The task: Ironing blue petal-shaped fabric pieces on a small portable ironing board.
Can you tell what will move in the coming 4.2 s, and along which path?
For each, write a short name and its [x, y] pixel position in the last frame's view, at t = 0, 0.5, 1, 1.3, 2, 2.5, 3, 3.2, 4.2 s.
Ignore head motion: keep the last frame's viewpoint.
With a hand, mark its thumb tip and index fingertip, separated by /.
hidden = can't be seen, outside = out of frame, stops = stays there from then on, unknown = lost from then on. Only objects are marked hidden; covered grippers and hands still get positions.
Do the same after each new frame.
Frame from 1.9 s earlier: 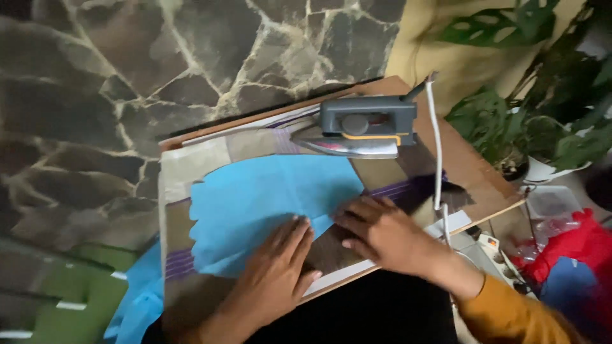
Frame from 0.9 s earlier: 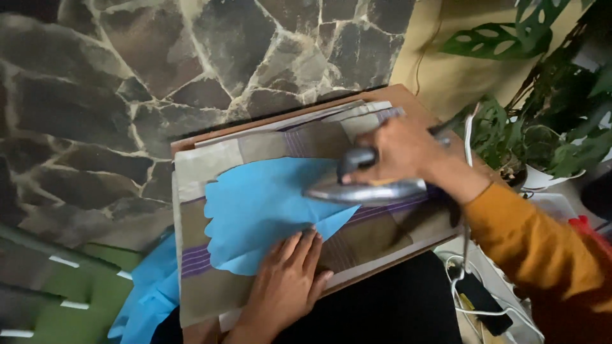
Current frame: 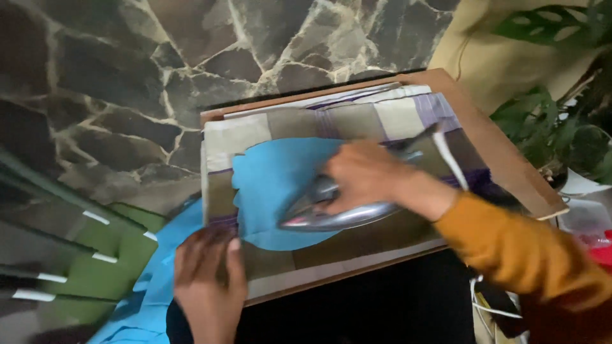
grey and chrome clothes iron: [350, 197] [367, 194] [304, 203] [316, 196] [339, 192] [291, 173] [276, 180] [301, 202] [297, 206]
left hand: [237, 248]/[233, 236] [248, 248]/[244, 235] [216, 252]/[214, 237] [212, 226]/[213, 210] [247, 161]/[240, 162] [228, 194]/[222, 184] [257, 257]/[250, 245] [258, 260]/[251, 244] [214, 290]/[218, 293]
right hand: [326, 209]/[335, 190] [347, 204]/[356, 174] [270, 213]/[285, 189] [287, 205]/[302, 175] [313, 196]/[326, 170] [259, 167]/[284, 144] [241, 178]/[267, 162] [273, 199]/[293, 178] [268, 219]/[277, 191]

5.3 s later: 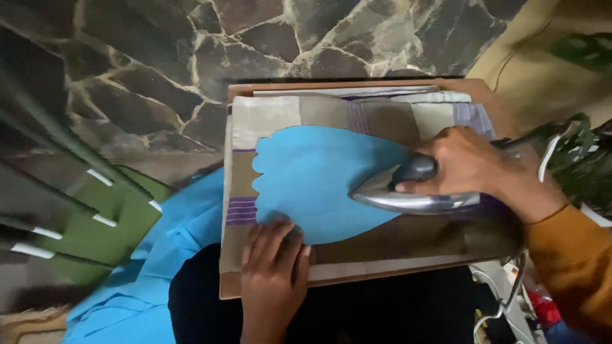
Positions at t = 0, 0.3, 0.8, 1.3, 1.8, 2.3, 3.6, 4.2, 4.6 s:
grey and chrome clothes iron: [425, 187] [382, 197] [301, 141] [340, 181] [394, 129] [423, 158] [356, 205] [320, 204] [311, 208]
left hand: [307, 249]/[301, 237] [306, 246]/[301, 243] [305, 248]/[301, 245] [317, 254]/[300, 226] [333, 258]/[313, 225] [327, 255]/[309, 231] [250, 246]/[232, 232] [238, 248]/[220, 218] [234, 247]/[213, 218]
right hand: [406, 190]/[415, 161] [357, 200]/[371, 175] [268, 132]/[298, 115] [308, 174]/[338, 163] [363, 120]/[392, 109] [400, 160]/[422, 144] [328, 208]/[343, 177] [281, 199]/[309, 173] [267, 208]/[296, 180]

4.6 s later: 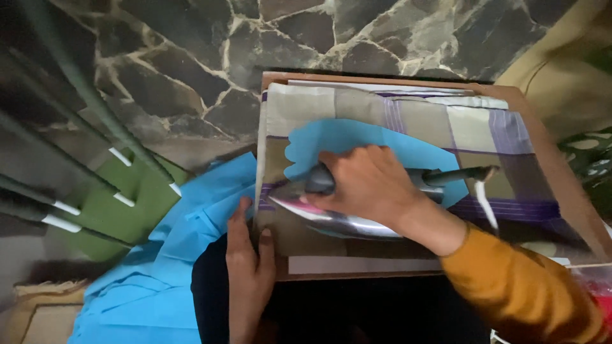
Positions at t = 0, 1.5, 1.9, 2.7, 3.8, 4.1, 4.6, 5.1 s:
grey and chrome clothes iron: [350, 201] [364, 202] [319, 177] [385, 186] [408, 138] [445, 146] [453, 200] [434, 210]
left hand: [268, 233]/[248, 202] [270, 238]/[247, 203] [272, 240]/[245, 203] [354, 273]/[339, 234] [363, 272]/[348, 236] [359, 275]/[346, 236] [360, 280]/[337, 234] [355, 284]/[315, 228]
right hand: [305, 197]/[335, 171] [322, 193]/[352, 173] [283, 171]/[316, 154] [350, 171]/[384, 156] [376, 128]/[401, 111] [417, 138]/[449, 126] [428, 206]/[446, 189] [406, 215]/[421, 190]

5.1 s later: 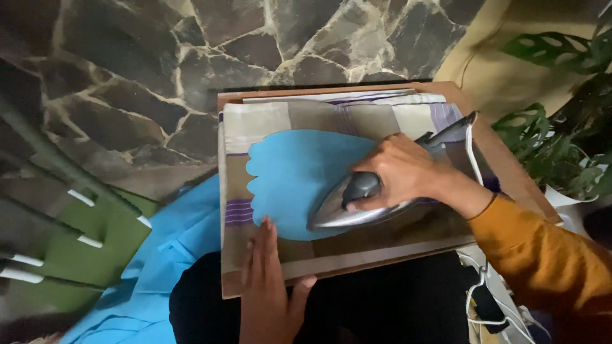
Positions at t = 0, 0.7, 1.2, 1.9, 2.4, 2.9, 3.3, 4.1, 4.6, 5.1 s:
grey and chrome clothes iron: [377, 195] [325, 202] [278, 198] [268, 194] [291, 209] [269, 195] [284, 207] [342, 234] [332, 185] [364, 181]
left hand: [314, 274]/[272, 230] [235, 253]/[217, 222] [233, 256]/[205, 221] [232, 253]/[199, 224] [235, 254]/[196, 222] [227, 254]/[188, 224] [228, 259]/[189, 223] [228, 264]/[183, 236] [306, 259]/[287, 230] [309, 259]/[287, 230]
right hand: [354, 204]/[364, 179] [295, 210]/[307, 177] [240, 199]/[266, 171] [228, 188]/[259, 169] [241, 205]/[278, 184] [225, 189]/[257, 172] [236, 200]/[276, 183] [302, 231]/[326, 204] [294, 167]/[331, 155] [332, 173]/[353, 158]

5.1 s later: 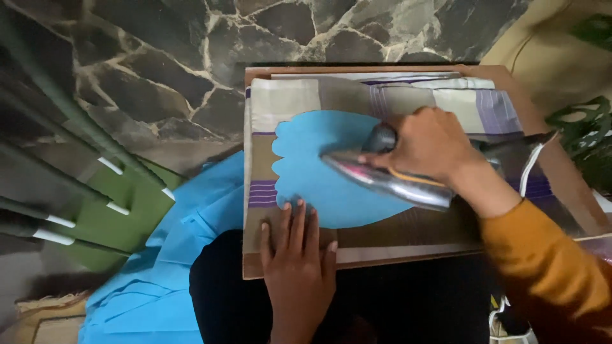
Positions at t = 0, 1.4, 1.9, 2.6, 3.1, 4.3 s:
grey and chrome clothes iron: [398, 170] [398, 128] [430, 184] [371, 195] [307, 188] [318, 191]
left hand: [333, 246]/[313, 215] [334, 252]/[318, 220] [329, 248]/[307, 217] [267, 243]/[243, 211] [261, 241]/[214, 209] [261, 240]/[209, 214]
right hand: [364, 159]/[388, 145] [369, 121]/[394, 104] [406, 188]/[423, 168] [341, 206]/[356, 176] [265, 187]/[296, 163] [278, 199]/[305, 169]

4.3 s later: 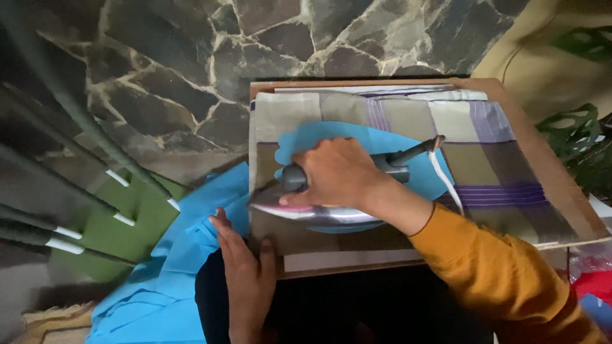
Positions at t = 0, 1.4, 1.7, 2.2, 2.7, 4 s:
grey and chrome clothes iron: [325, 195] [397, 201] [427, 198] [432, 199] [344, 203] [322, 151]
left hand: [269, 243]/[218, 217] [267, 248]/[225, 217] [268, 248]/[226, 216] [267, 247]/[231, 214] [267, 250]/[229, 215] [345, 260]/[330, 227]
right hand: [286, 202]/[312, 173] [365, 204]/[384, 178] [399, 199]/[415, 177] [409, 200]/[426, 185] [300, 200]/[330, 169] [289, 144]/[318, 121]

